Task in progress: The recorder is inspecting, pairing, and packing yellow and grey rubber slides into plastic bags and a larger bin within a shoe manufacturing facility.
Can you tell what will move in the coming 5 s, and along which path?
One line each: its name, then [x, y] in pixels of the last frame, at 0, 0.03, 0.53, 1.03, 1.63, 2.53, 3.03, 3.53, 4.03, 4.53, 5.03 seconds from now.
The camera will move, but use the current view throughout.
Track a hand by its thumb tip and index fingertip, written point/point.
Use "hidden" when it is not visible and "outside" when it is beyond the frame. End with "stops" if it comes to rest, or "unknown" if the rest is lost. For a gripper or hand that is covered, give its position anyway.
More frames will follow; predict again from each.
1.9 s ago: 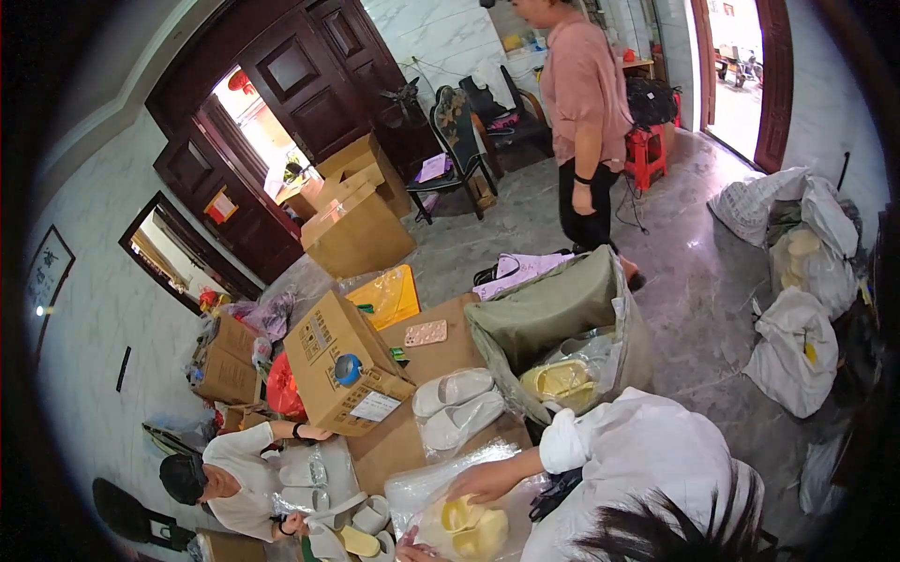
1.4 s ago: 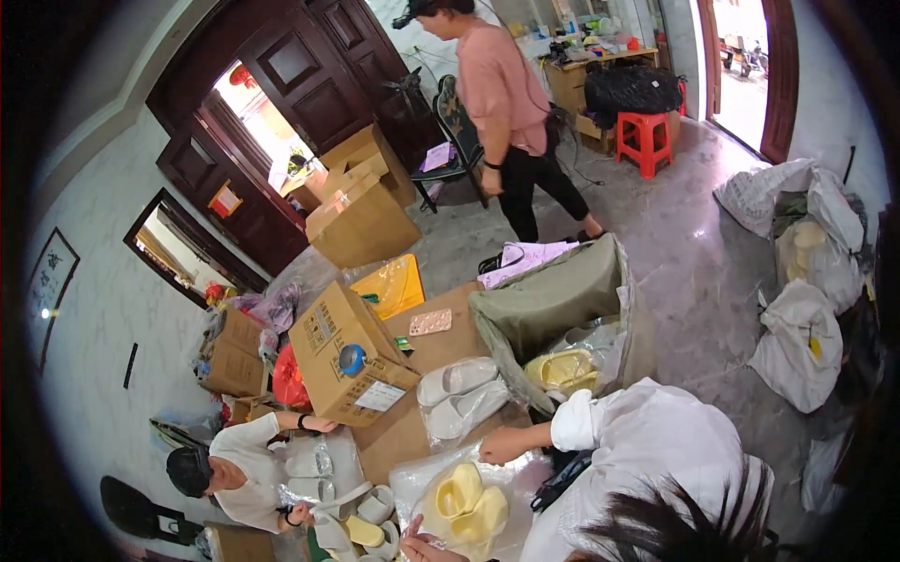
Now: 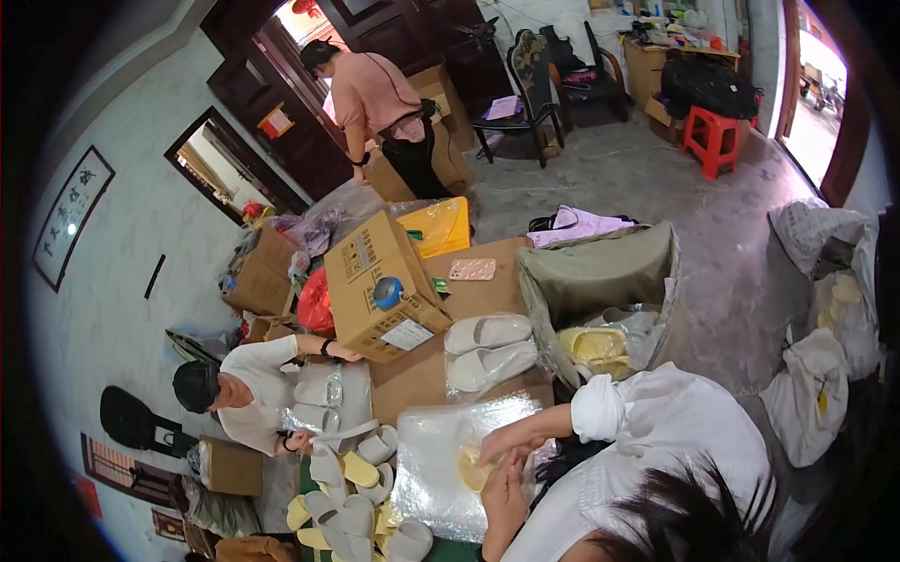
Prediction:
bagged pair of yellow slides: [477, 468] [477, 468] [442, 417] [474, 367] [469, 354] [475, 348] [479, 345] [472, 352] stops
left hand: [509, 468]/[510, 454] [510, 468]/[510, 454] [475, 474]/[465, 453] [526, 483]/[504, 475] [526, 484]/[504, 475] unknown
right hand: [473, 455]/[482, 466] [477, 460]/[482, 465] [466, 393]/[460, 400] [505, 353]/[506, 357] [493, 312]/[491, 316] [504, 303]/[504, 299] [467, 295]/[464, 294] [509, 312]/[509, 321] [521, 311]/[521, 314] [506, 444]/[492, 436] [541, 466]/[530, 473]

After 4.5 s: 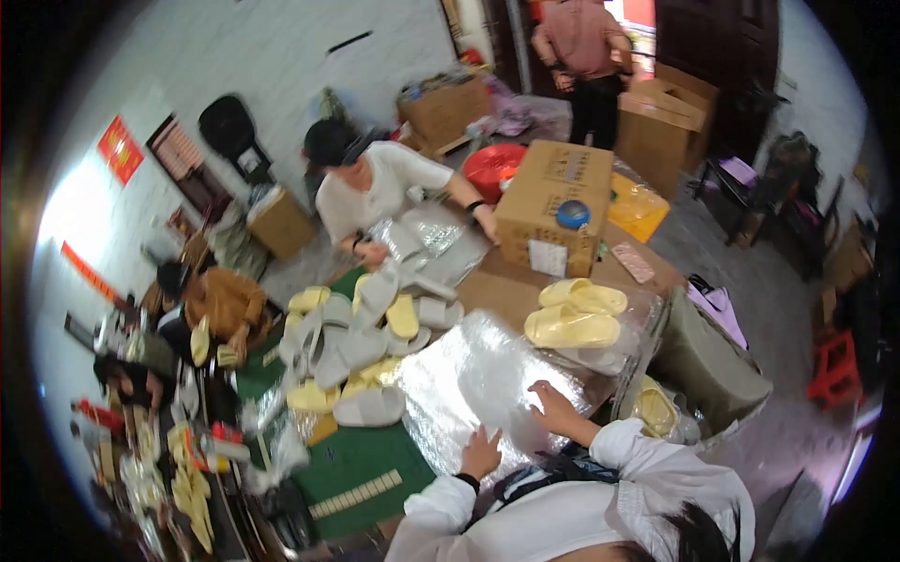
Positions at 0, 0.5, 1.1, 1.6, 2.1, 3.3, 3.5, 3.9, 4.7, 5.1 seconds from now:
pair of grey slides: [363, 389] [363, 389] [365, 393] [373, 371] [357, 362] [510, 378] [509, 378] [511, 381] [502, 376] [487, 376]
left hand: [499, 453]/[499, 431] [452, 430]/[438, 413] [369, 389]/[341, 391] [377, 361]/[342, 360] [366, 359]/[351, 358] [507, 406]/[513, 406] [504, 437]/[507, 426] [517, 452]/[519, 443] [525, 456]/[517, 435] [512, 457]/[524, 440]
right hand: [534, 409]/[532, 393] [523, 447]/[510, 443] [535, 460]/[514, 443] [533, 464]/[511, 446] [530, 464]/[506, 447] [531, 459]/[509, 437] [524, 453]/[516, 442] [514, 397]/[511, 382] [489, 392]/[497, 375] [494, 381]/[491, 368]

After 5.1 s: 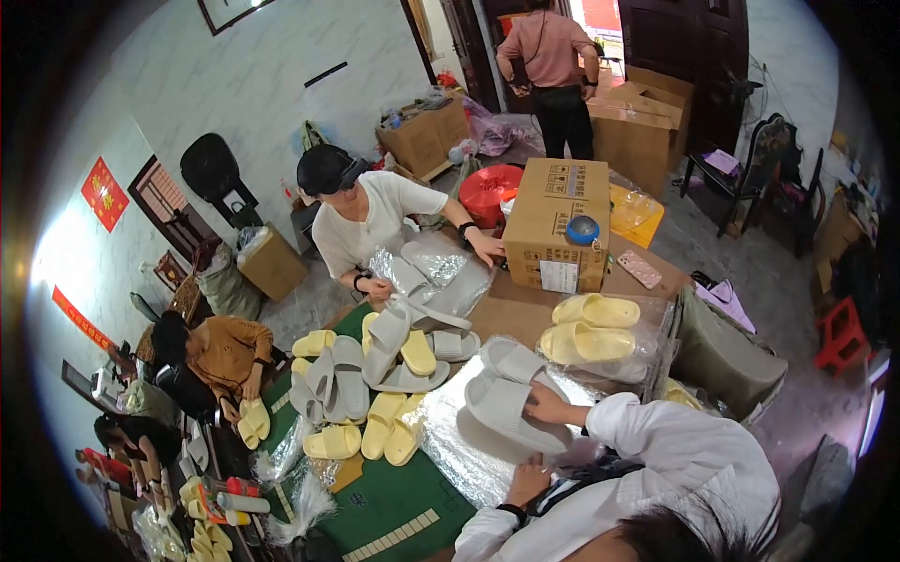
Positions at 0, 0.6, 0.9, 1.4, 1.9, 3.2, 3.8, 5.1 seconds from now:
pair of grey slides: [515, 400] [563, 428] [572, 434] [578, 436] [576, 441] [600, 429] [576, 420] [550, 395]
clear plastic bag: [485, 429] [485, 429] [485, 429] [485, 429] [485, 429] [511, 419] [522, 417] [533, 405]
left hand: [548, 476]/[557, 458] [529, 462]/[521, 450] [533, 459]/[521, 439] [527, 458]/[520, 440] [535, 461]/[534, 443] [548, 419]/[543, 408] [554, 425]/[552, 404] [600, 448]/[608, 425]
right hand: [524, 405]/[518, 392] [577, 424]/[564, 421] [586, 435]/[575, 431] [589, 436]/[579, 432] [588, 439]/[580, 437] [615, 427]/[607, 424] [596, 436]/[595, 430] [549, 413]/[553, 404]

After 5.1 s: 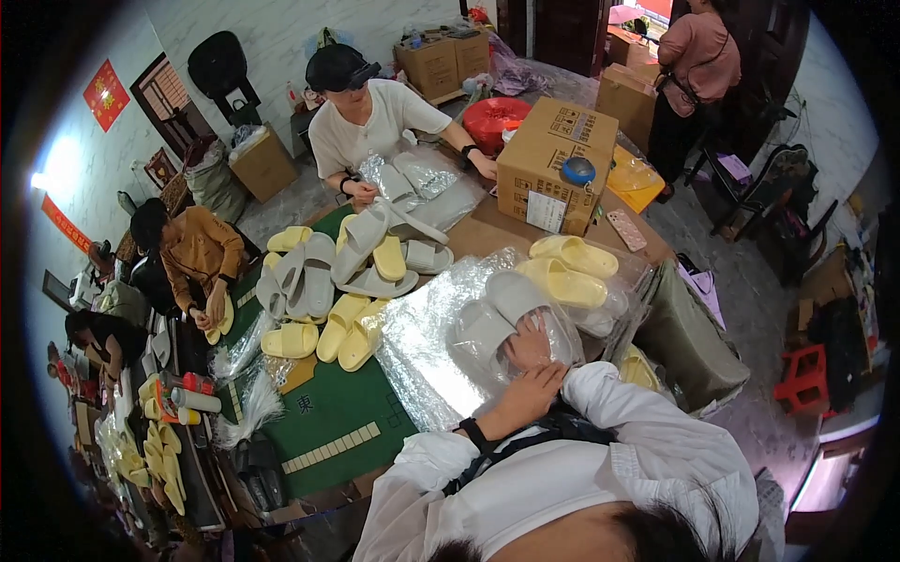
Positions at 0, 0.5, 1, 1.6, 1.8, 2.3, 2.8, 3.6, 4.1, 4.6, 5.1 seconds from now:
pair of grey slides: [512, 329] [485, 361] [535, 352] [522, 344] [500, 344] [495, 365] [526, 268] [552, 271] [547, 269] stops
clear plastic bag: [492, 326] [484, 357] [533, 352] [527, 344] [510, 342] [504, 361] [532, 267] [564, 274] stops
left hand: [551, 391]/[564, 369] [532, 361]/[539, 345] [530, 325]/[535, 319] [484, 315]/[494, 316] [527, 337]/[530, 336] [547, 360]/[552, 355] [460, 331]/[445, 315] [474, 376]/[465, 379] [474, 379]/[461, 378] stops
right hand: [507, 347]/[513, 339] [502, 356]/[498, 345] [573, 333]/[593, 318] [577, 315]/[567, 330] [547, 321]/[535, 330] [535, 345]/[527, 350] [567, 247]/[559, 244] [616, 274]/[613, 277] [614, 263]/[610, 267] [623, 233]/[634, 222] [589, 212]/[594, 198]

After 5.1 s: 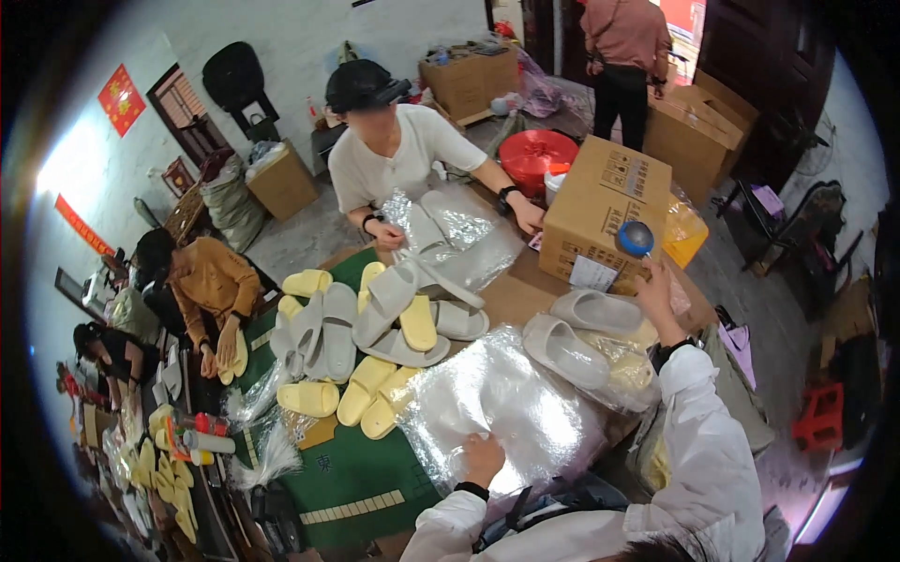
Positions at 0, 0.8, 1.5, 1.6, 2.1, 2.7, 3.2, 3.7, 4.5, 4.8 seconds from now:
pair of yellow slides: [377, 396] [377, 396] [377, 396] [377, 396] [367, 405] [381, 390] [372, 431] [403, 467] [503, 392] [500, 392]
left hand: [499, 447]/[488, 435] [495, 450]/[485, 434] [490, 440]/[479, 424] [470, 426]/[458, 412] [380, 403]/[357, 407] [392, 384]/[376, 380] [363, 431]/[354, 421] [405, 477]/[388, 467] [516, 418]/[518, 405] [499, 455]/[497, 446]
right hand: [638, 279]/[644, 263] [629, 276]/[637, 259] [581, 381]/[575, 367] [547, 441]/[540, 430] [535, 492]/[520, 478] [542, 478]/[531, 462] [535, 480]/[521, 464] stops

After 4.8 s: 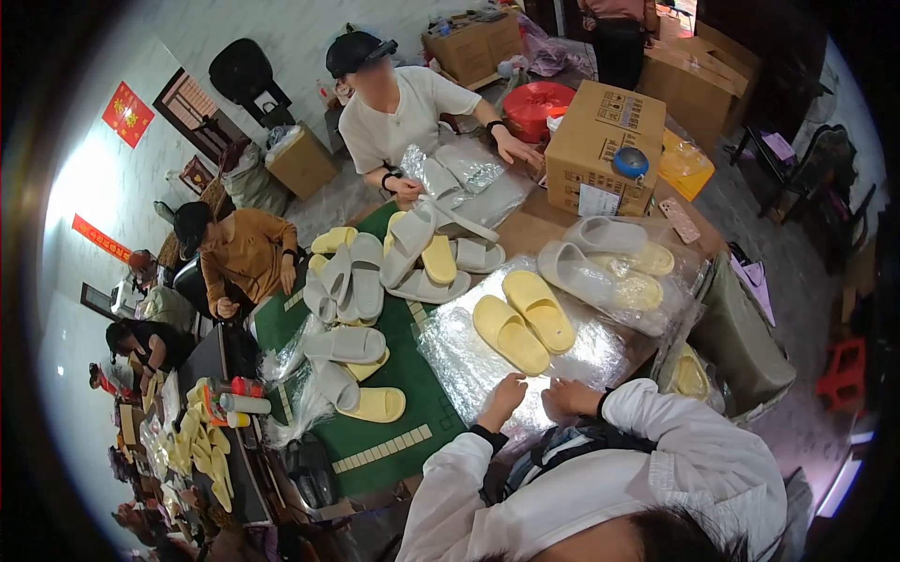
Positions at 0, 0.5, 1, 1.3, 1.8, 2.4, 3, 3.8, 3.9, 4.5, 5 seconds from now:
pair of yellow slides: [525, 322] [528, 325] [528, 324] [534, 329] [534, 331] [532, 328] [565, 362] [624, 404] [622, 413] [608, 414] [595, 393]
left hand: [526, 384]/[524, 377] [529, 404]/[527, 383] [518, 392]/[501, 366] [523, 394]/[506, 367] [515, 384]/[506, 367] [515, 385]/[504, 366] [557, 407]/[559, 395] [562, 421]/[556, 397] [562, 416]/[547, 392] [543, 409]/[535, 386] [523, 363]/[523, 360]
right hand: [558, 407]/[550, 394] [538, 368]/[534, 359] [532, 348]/[523, 329] [537, 356]/[528, 332] [535, 360]/[528, 335] [521, 344]/[528, 330] [569, 369]/[563, 361] [635, 401]/[625, 401] [631, 407]/[622, 409] [613, 409]/[603, 412] [604, 399]/[598, 398]

